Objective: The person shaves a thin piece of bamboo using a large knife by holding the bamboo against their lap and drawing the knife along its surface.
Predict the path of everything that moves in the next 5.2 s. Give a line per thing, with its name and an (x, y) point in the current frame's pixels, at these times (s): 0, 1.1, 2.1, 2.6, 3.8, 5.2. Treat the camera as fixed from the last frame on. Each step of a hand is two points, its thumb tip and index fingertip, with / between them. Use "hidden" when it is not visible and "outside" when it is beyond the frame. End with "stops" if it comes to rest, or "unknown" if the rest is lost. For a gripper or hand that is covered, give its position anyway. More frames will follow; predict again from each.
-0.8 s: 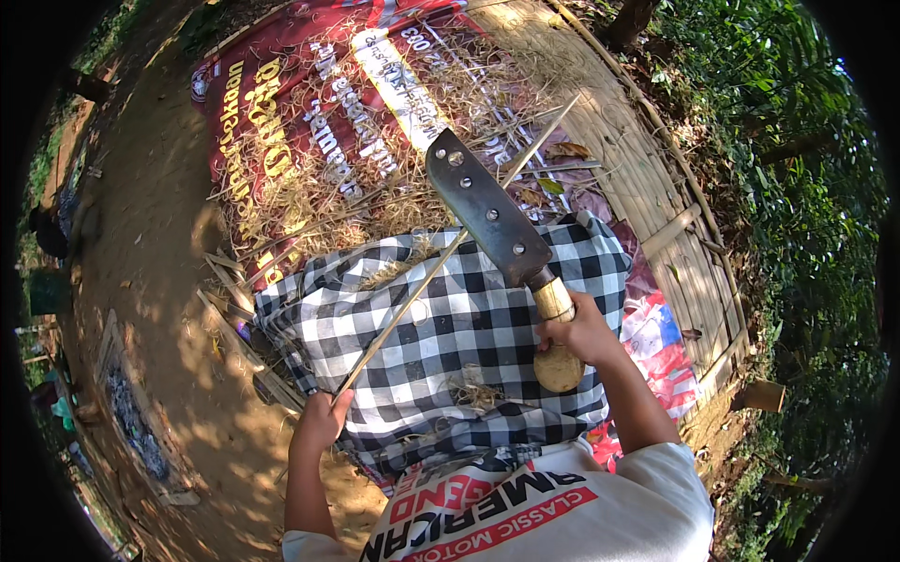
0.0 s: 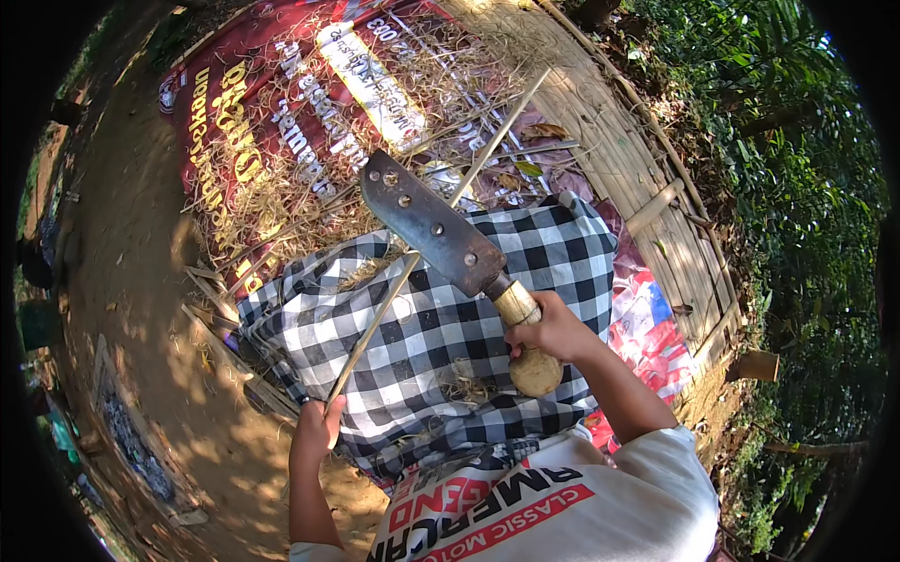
large knife with wooden handle: (464, 257) (440, 286) (413, 329) (435, 298) (419, 253) (384, 326)
thin bamboo strip: (426, 240) (423, 239) (416, 247) (417, 240) (391, 236) (409, 233)
left hand: (342, 396)/(327, 427) (342, 392)/(329, 425) (348, 396)/(336, 422) (350, 393)/(340, 419) (352, 397)/(346, 405) (334, 393)/(333, 420)
right hand: (508, 336)/(508, 322) (482, 371)/(479, 357) (483, 394)/(475, 380) (495, 379)/(490, 363) (460, 353)/(465, 324) (444, 346)/(457, 305)

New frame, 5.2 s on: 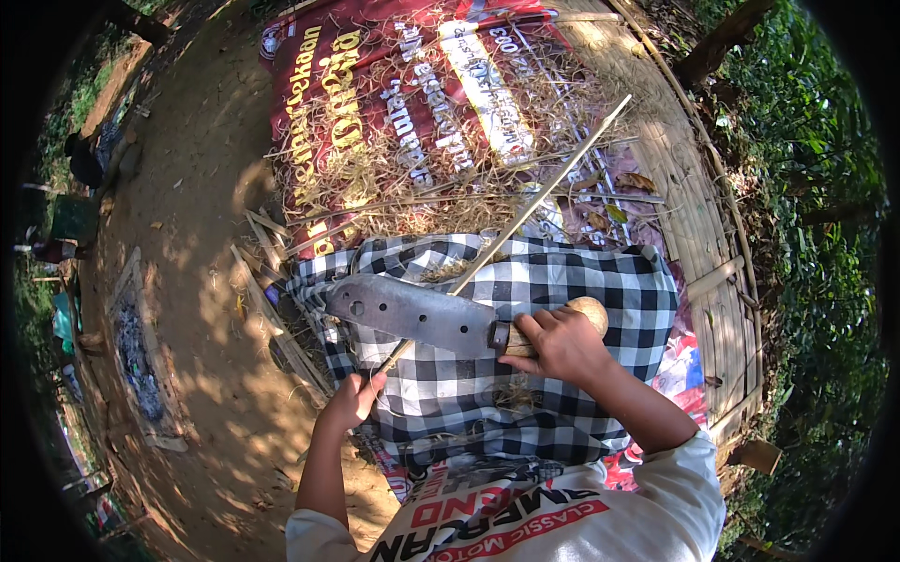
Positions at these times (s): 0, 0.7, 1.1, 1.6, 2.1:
large knife with wooden handle: (457, 325) (476, 290) (523, 236) (479, 274) (482, 263)
thin bamboo strip: (495, 243) (494, 234) (489, 235) (494, 224) (496, 223)
right hand: (509, 357)/(531, 322) (523, 328)/(550, 300) (566, 287)/(593, 261) (528, 311)/(558, 281) (533, 307)/(563, 280)

